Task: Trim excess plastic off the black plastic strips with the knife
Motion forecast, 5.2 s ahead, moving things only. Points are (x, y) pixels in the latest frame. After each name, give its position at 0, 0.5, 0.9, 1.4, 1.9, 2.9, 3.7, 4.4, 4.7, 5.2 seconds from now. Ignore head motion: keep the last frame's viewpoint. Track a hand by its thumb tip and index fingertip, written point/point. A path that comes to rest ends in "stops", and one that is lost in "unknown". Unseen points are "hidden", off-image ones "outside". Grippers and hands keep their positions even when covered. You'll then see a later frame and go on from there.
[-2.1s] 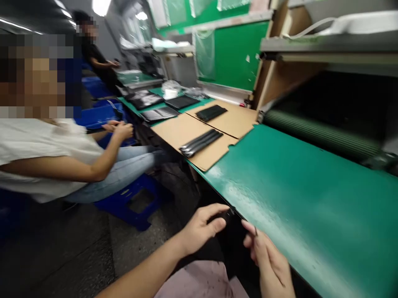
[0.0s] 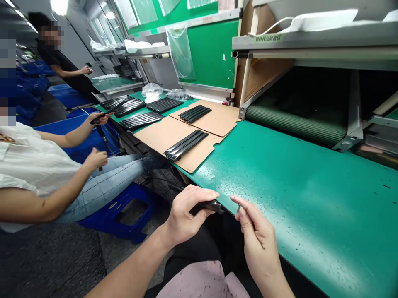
long black plastic strip: (200, 201) (250, 173) (226, 171) (219, 175) (221, 181) (223, 179) (221, 179) (222, 181) (236, 194) (223, 181)
pink-handled trimming knife: (243, 211) (276, 213) (249, 225) (252, 220) (250, 223) (252, 218) (244, 225) (249, 228) (256, 207) (220, 254)
left hand: (212, 210)/(218, 201) (244, 183)/(242, 169) (232, 160)/(232, 161) (233, 168)/(229, 166) (235, 173)/(231, 171) (230, 170)/(232, 168) (225, 169)/(230, 169) (226, 170)/(229, 187) (238, 181)/(235, 201) (228, 171)/(228, 186)
right hand: (240, 212)/(232, 199) (262, 193)/(266, 190) (237, 216)/(234, 205) (223, 226)/(233, 216) (220, 233)/(237, 230) (224, 228)/(237, 223) (228, 223)/(243, 239) (238, 223)/(235, 216) (249, 212)/(247, 205) (223, 239)/(223, 263)

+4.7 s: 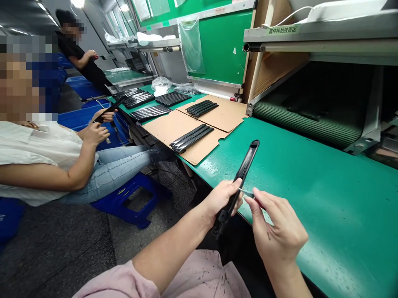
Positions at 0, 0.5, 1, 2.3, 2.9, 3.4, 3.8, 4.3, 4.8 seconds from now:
long black plastic strip: (238, 186) (225, 173) (224, 179) (201, 181) (193, 191) (204, 178) (219, 179) (217, 185) (219, 193)
pink-handled trimming knife: (256, 199) (218, 240) (241, 213) (263, 198) (261, 202) (233, 213) (228, 224) (235, 219) (249, 220)
left hand: (241, 174)/(236, 193) (231, 164)/(231, 179) (223, 160)/(236, 170) (223, 175)/(217, 183) (220, 179)/(218, 186) (201, 154)/(215, 159) (218, 158)/(234, 168) (215, 160)/(225, 167) (218, 164)/(226, 172)
right hand: (249, 204)/(248, 197) (222, 226)/(220, 249) (242, 216)/(232, 205) (257, 191)/(255, 184) (258, 195)/(261, 186) (232, 214)/(231, 227) (222, 220)/(223, 240) (226, 220)/(227, 209) (245, 225)/(236, 216)

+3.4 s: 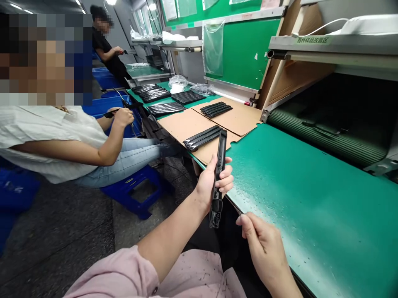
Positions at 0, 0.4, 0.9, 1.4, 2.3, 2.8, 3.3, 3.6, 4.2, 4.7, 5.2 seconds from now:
long black plastic strip: (218, 178) (233, 180) (229, 187) (231, 195) (231, 179) (238, 194) (237, 195) (234, 191) (243, 207) (256, 205) (228, 203)
pink-handled trimming knife: (244, 217) (238, 227) (246, 223) (261, 226) (250, 218) (260, 230) (264, 210) (253, 223) (280, 188) (292, 180) (267, 212)
left hand: (216, 154)/(231, 161) (234, 160)/(251, 172) (229, 161)/(241, 170) (232, 166)/(241, 174) (230, 157)/(242, 166) (243, 163)/(249, 177) (241, 166)/(248, 178) (237, 165)/(243, 175) (249, 180)/(255, 196) (257, 225)/(247, 220) (224, 201)/(222, 204)
right hand: (244, 218)/(240, 230) (233, 222)/(232, 242) (238, 222)/(238, 212) (255, 230)/(248, 220) (254, 225)/(247, 210) (242, 225)/(245, 226) (249, 207)/(250, 207) (249, 224)/(246, 215) (274, 186)/(275, 181) (289, 181)/(274, 182) (256, 220)/(259, 222)

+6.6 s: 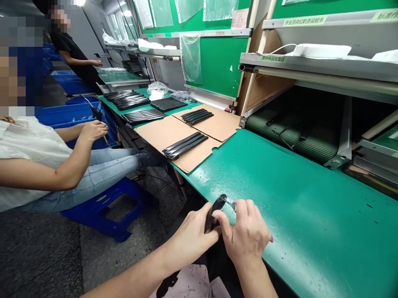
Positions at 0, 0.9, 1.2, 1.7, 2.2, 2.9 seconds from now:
long black plastic strip: (211, 217) (206, 187) (201, 183) (203, 184) (205, 186) (214, 204)
pink-handled trimming knife: (244, 215) (215, 231) (218, 221) (215, 236) (227, 231) (239, 196)
left hand: (219, 227)/(217, 225) (204, 172)/(210, 172) (202, 164)/(211, 171) (202, 164)/(212, 172) (203, 167)/(212, 173) (216, 180)/(223, 193)
right hand: (217, 213)/(230, 214) (212, 226)/(207, 219) (196, 234)/(212, 221) (203, 254)/(209, 244) (222, 233)/(220, 223) (233, 194)/(233, 187)

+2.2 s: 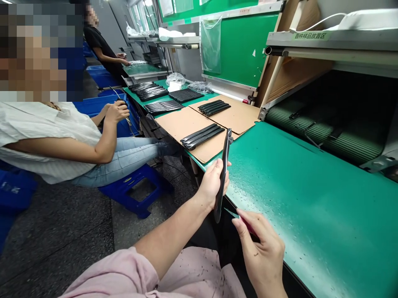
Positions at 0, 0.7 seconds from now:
long black plastic strip: (223, 175) (232, 194)
pink-handled trimming knife: (244, 222) (259, 189)
left hand: (222, 157)/(230, 164) (235, 170)/(241, 184)
right hand: (239, 222)/(237, 213) (253, 186)/(254, 179)

